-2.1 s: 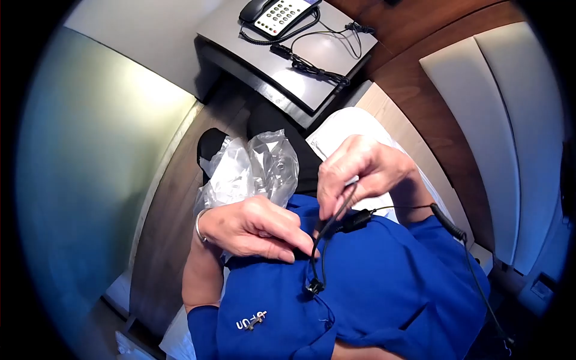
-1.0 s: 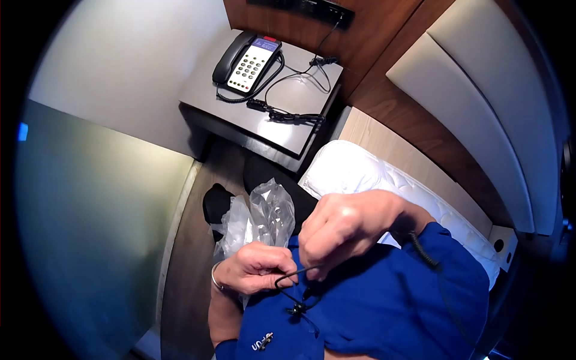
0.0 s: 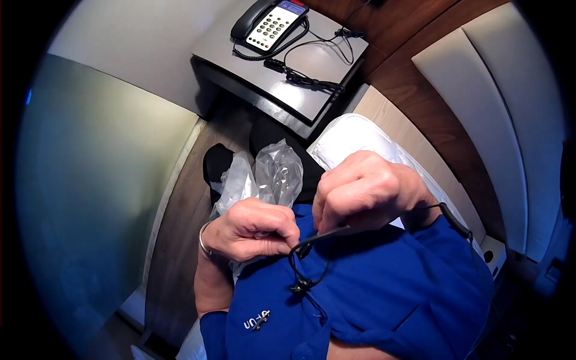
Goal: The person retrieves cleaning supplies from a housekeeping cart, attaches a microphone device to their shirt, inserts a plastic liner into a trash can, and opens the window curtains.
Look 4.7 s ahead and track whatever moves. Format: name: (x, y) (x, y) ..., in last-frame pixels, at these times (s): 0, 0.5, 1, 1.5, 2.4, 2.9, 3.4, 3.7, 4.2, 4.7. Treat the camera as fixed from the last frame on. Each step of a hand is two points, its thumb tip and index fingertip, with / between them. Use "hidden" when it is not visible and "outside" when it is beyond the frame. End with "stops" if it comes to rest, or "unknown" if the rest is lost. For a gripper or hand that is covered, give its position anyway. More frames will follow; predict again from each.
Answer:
clear plastic bin liner: (278, 173) (282, 172) (292, 166) (299, 167) (301, 165) (296, 168) (246, 189) (219, 177) (116, 227) (120, 353)
crumpled clear plastic bag: (236, 184) (239, 185) (248, 178) (256, 180) (257, 181) (254, 186) hidden hidden hidden outside
left hand: (291, 251)/(291, 247) (292, 253)/(294, 250) (294, 253)/(296, 248) (298, 255)/(299, 250) (301, 259)/(307, 250) (299, 259)/(303, 251) (179, 165)/(192, 166) (178, 141)/(186, 139) (101, 241)/(98, 237) (134, 356)/(134, 345)
right hand: (335, 233)/(349, 219) (353, 270)/(332, 250) (339, 254)/(332, 243) (356, 265)/(341, 250) (342, 270)/(329, 251) (349, 265)/(332, 250) (295, 166)/(287, 162) (247, 165)/(238, 144) (110, 179)/(111, 176) (112, 350)/(112, 348)

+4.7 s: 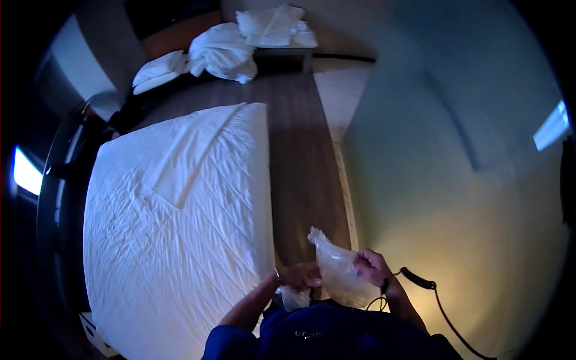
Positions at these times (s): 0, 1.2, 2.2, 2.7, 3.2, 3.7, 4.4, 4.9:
clear plastic bin liner: (342, 272) (256, 47) (183, 43) (153, 62) (123, 86) (94, 85) (101, 101) (112, 108)
crumpled clear plastic bag: (293, 297) (231, 56) (179, 47) (144, 77) (119, 100) (84, 102) (92, 120) (98, 131)
left hand: (321, 283)/(325, 280) (265, 44)/(267, 44) (180, 46)/(176, 50) (147, 75)/(147, 77) (120, 98)/(122, 99) (88, 99)/(87, 99) (93, 115)/(94, 115) (106, 126)/(107, 125)
right hand: (356, 264)/(355, 266) (268, 36)/(267, 38) (182, 40)/(176, 42) (159, 55)/(157, 58) (127, 79)/(124, 82) (102, 76)/(102, 73) (110, 93)/(109, 92) (115, 99)/(115, 98)

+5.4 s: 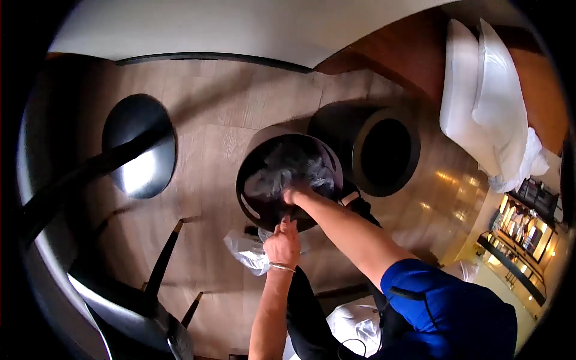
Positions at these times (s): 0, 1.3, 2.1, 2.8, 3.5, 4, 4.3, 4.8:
clear plastic bin liner: (288, 175) (277, 223) (277, 220) (300, 245) hidden hidden hidden hidden
crumpled clear plastic bag: (248, 250) (262, 294) (273, 284) (283, 297) (324, 277) (327, 315) outside outside
black trash can outer shell: (367, 147) (367, 147) (401, 173) (279, 221) (289, 211) (215, 143) stops
dark inner trash bucket: (288, 178) (276, 217) (276, 214) hidden hidden hidden hidden hidden
left hand: (291, 227)/(287, 217) (294, 266)/(291, 263) (299, 255)/(293, 250) (261, 270)/(265, 266) (307, 249)/(305, 245) (296, 285)/(302, 280) outside unknown
right hand: (273, 189)/(274, 184) (325, 212)/(323, 205) (455, 186)/(449, 179) (297, 219)/(290, 195) (270, 207)/(268, 200) (321, 315)/(297, 281) outside unknown

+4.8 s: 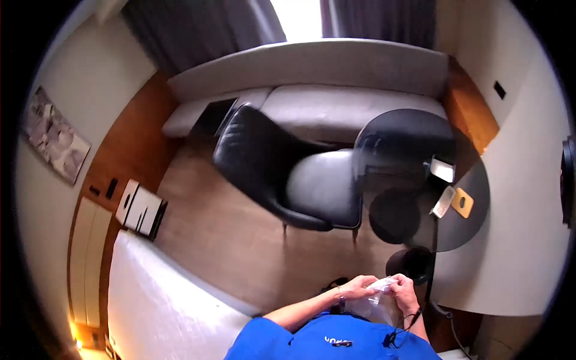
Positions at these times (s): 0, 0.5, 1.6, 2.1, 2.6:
crumpled clear plastic bag: (373, 300) (343, 301) (198, 184) (202, 128) (232, 74)
black leather chair: (288, 175) (288, 175) (306, 167) (311, 156) (310, 162)
left hand: (377, 292)/(381, 287) (336, 272)/(334, 282) (190, 183)/(191, 178) (202, 121)/(203, 120) (235, 65)/(236, 63)
right hand: (389, 285)/(388, 283) (371, 296)/(371, 297) (244, 108)/(245, 100) (274, 80)/(275, 80) (277, 90)/(288, 90)

